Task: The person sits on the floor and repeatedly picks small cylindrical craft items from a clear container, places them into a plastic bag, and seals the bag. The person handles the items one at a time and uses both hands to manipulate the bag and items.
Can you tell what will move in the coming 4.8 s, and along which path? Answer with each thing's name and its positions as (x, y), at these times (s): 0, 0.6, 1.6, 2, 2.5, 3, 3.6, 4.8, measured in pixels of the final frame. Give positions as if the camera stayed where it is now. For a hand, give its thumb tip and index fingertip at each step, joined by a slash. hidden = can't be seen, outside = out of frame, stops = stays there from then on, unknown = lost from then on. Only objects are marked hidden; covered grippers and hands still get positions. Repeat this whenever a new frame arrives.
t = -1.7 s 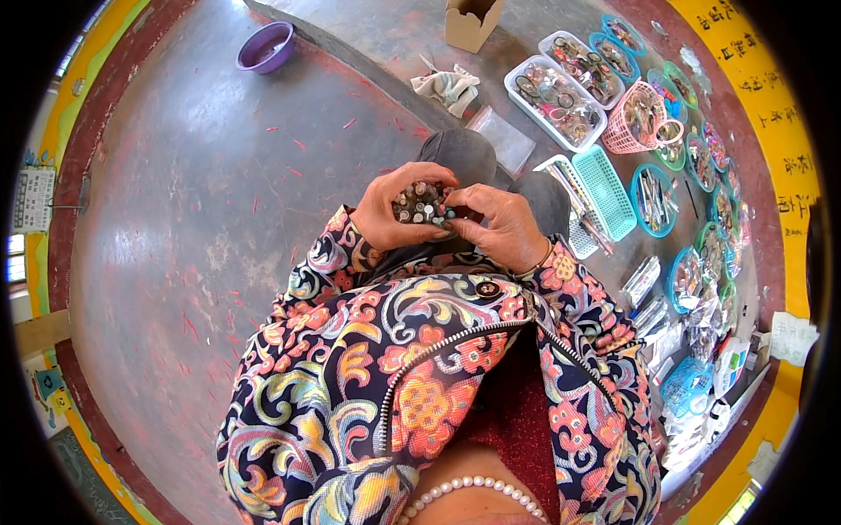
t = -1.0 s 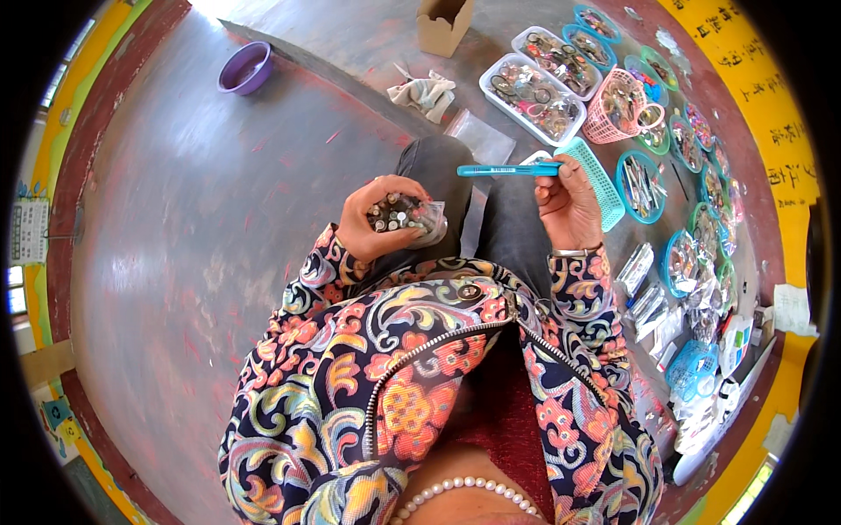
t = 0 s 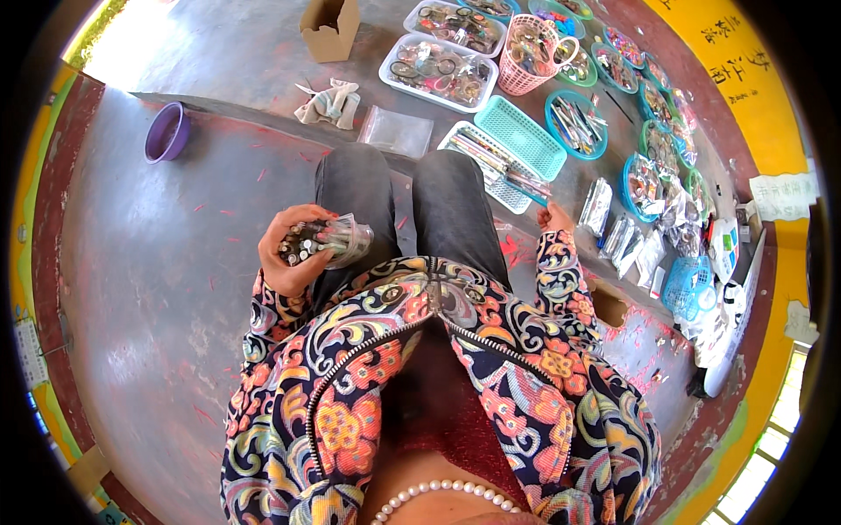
white pen with pink grip: hidden hidden (345, 227) (380, 185) (446, 148) (480, 150) (376, 178) hidden
left hand: (329, 253)/(316, 216) (328, 250)/(318, 214) (332, 253)/(323, 215) (331, 252)/(322, 217) (333, 250)/(323, 215) (333, 251)/(323, 215) (355, 261)/(350, 219) (332, 260)/(306, 209)
right hand: (552, 200)/(547, 203) (543, 207)/(536, 214) (348, 233)/(337, 223) (435, 144)/(423, 123) (496, 136)/(482, 135) (514, 137)/(500, 144) (438, 158)/(425, 156) (482, 137)/(476, 138)

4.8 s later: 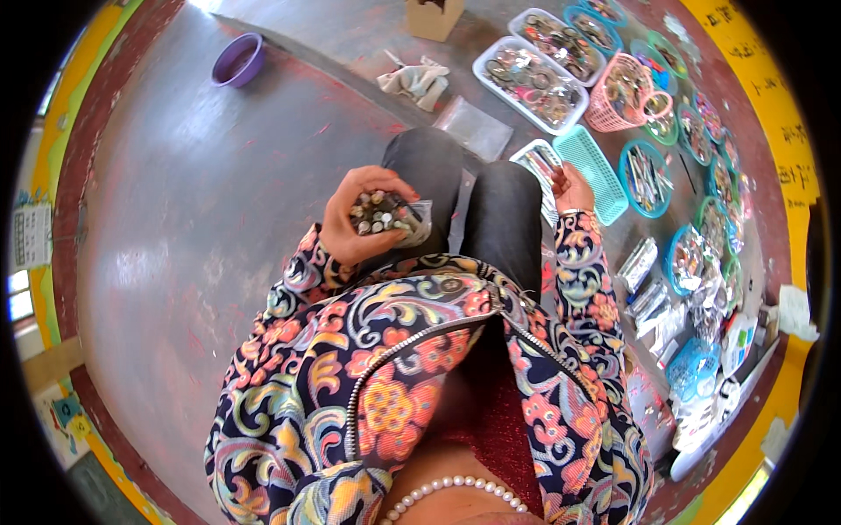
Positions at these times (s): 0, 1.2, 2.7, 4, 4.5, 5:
bundle of pens in a clear plastic bag: (385, 215) (392, 186) (387, 215) (409, 202) (405, 208) (403, 208)
cream white pen with clip: hidden hidden hidden (434, 208) (496, 169) (498, 171)
left hand: (400, 233)/(393, 174) (402, 185)/(415, 147) (387, 203)/(410, 184) (420, 214)/(427, 183) (414, 213)/(427, 182) (411, 210)/(425, 182)
right hand: (567, 165)/(561, 163) (425, 161)/(419, 158) (589, 197)/(585, 201) (448, 169)/(448, 176) (536, 149)/(525, 146) (536, 153)/(532, 154)

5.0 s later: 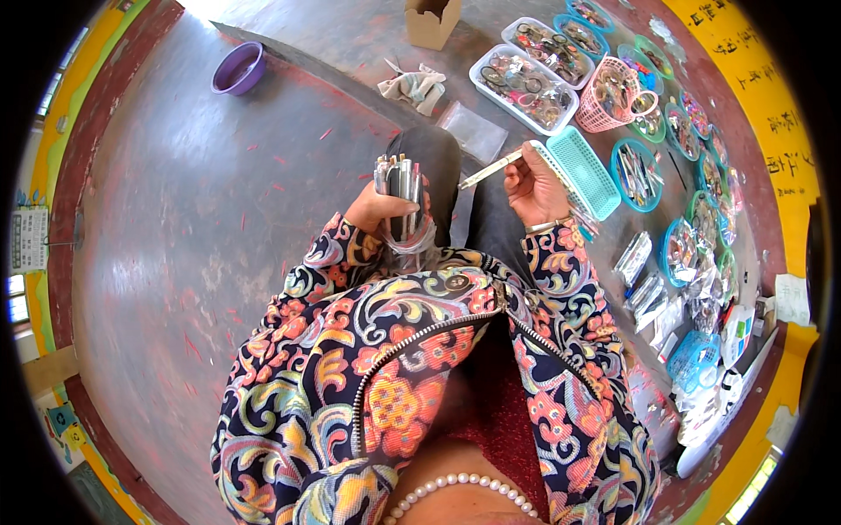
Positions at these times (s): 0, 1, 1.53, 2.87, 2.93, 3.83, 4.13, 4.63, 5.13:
bundle of pens in a clear plastic bag: (403, 207) (393, 201) (403, 203) (410, 254) (409, 254) (408, 259) (414, 256) stops
cream white pen with clip: (493, 168) (486, 166) (496, 168) (462, 175) (461, 175) (461, 183) stops
left hand: (411, 208)/(423, 182) (403, 202)/(413, 172) (413, 207)/(418, 174) (437, 194)/(452, 209) (440, 198)/(453, 214) (441, 206)/(445, 226) (444, 205)/(448, 223) (445, 205)/(450, 220) unknown
right hand: (527, 149)/(524, 150) (527, 156)/(521, 154) (527, 146)/(518, 147) (488, 157)/(473, 153) (482, 159)/(468, 156) (482, 166)/(465, 165) (478, 164)/(470, 168) (483, 157)/(480, 163) (479, 162)/(477, 169)

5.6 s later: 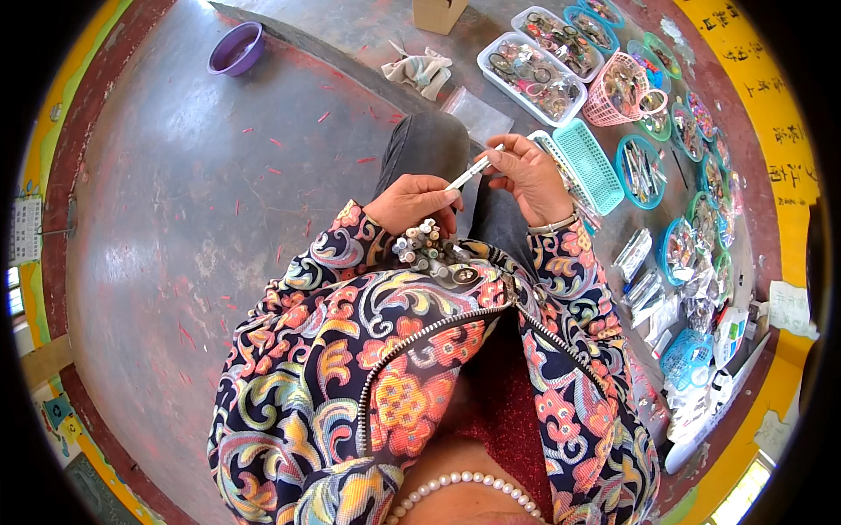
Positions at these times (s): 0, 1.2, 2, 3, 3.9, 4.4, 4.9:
right hand: (494, 151)/(487, 143) (495, 147)/(487, 146) (494, 153)/(484, 156) (513, 141)/(504, 123) (497, 146)/(489, 153) (506, 148)/(490, 146) (494, 143)/(486, 148)

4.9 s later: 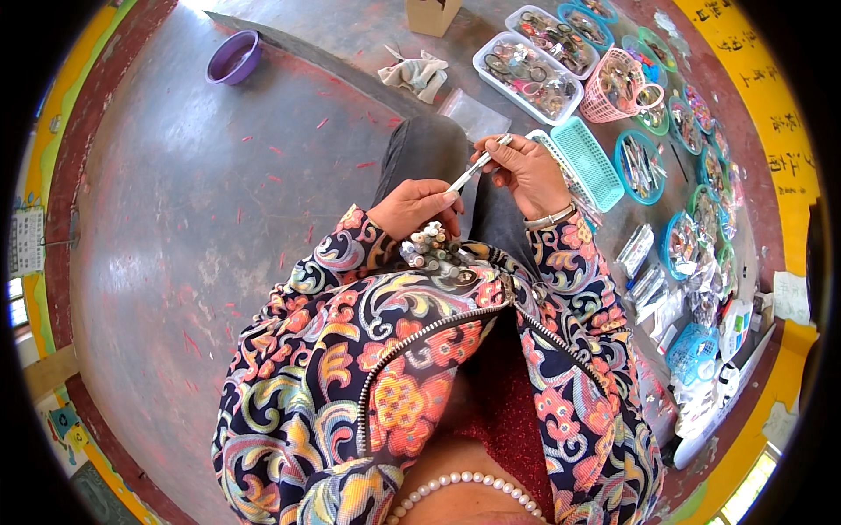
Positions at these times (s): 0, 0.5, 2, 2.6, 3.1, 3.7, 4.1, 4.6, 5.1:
right hand: (490, 143)/(482, 149) (495, 140)/(486, 144) (500, 149)/(487, 145) (500, 142)/(490, 146) (498, 145)/(488, 149) (488, 159)/(484, 154) (488, 152)/(486, 151) (487, 165)/(489, 166) (486, 171)/(487, 169)

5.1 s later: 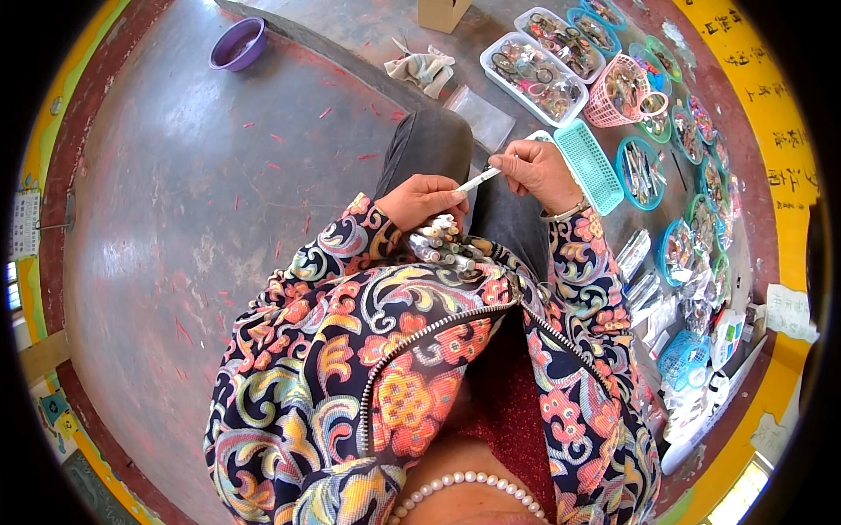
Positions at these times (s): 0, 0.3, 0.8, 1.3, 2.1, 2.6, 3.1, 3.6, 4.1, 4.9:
bundle of pens in a clear plastic bag: (443, 243) (442, 243) (443, 243) (442, 244) (446, 244) (449, 238) (426, 237) (430, 237) (439, 237) (437, 239)
cream white pen with clip: (486, 175) (486, 178) (488, 180) (487, 183) (486, 196) (480, 204) (476, 180) stops
left hand: (461, 191)/(463, 210) (462, 193)/(464, 212) (462, 195)/(465, 211) (464, 198)/(467, 211) (463, 203)/(468, 208) (457, 211)/(463, 208) (444, 198)/(457, 208) (452, 192)/(462, 212) stops
right hand: (494, 167)/(495, 165) (494, 176)/(495, 173) (497, 177)/(496, 173) (500, 179)/(498, 177) (500, 198)/(511, 196) (493, 197)/(496, 216) (491, 169)/(484, 166) (475, 176)/(468, 168) (475, 173)/(472, 171) (478, 180)/(473, 173)

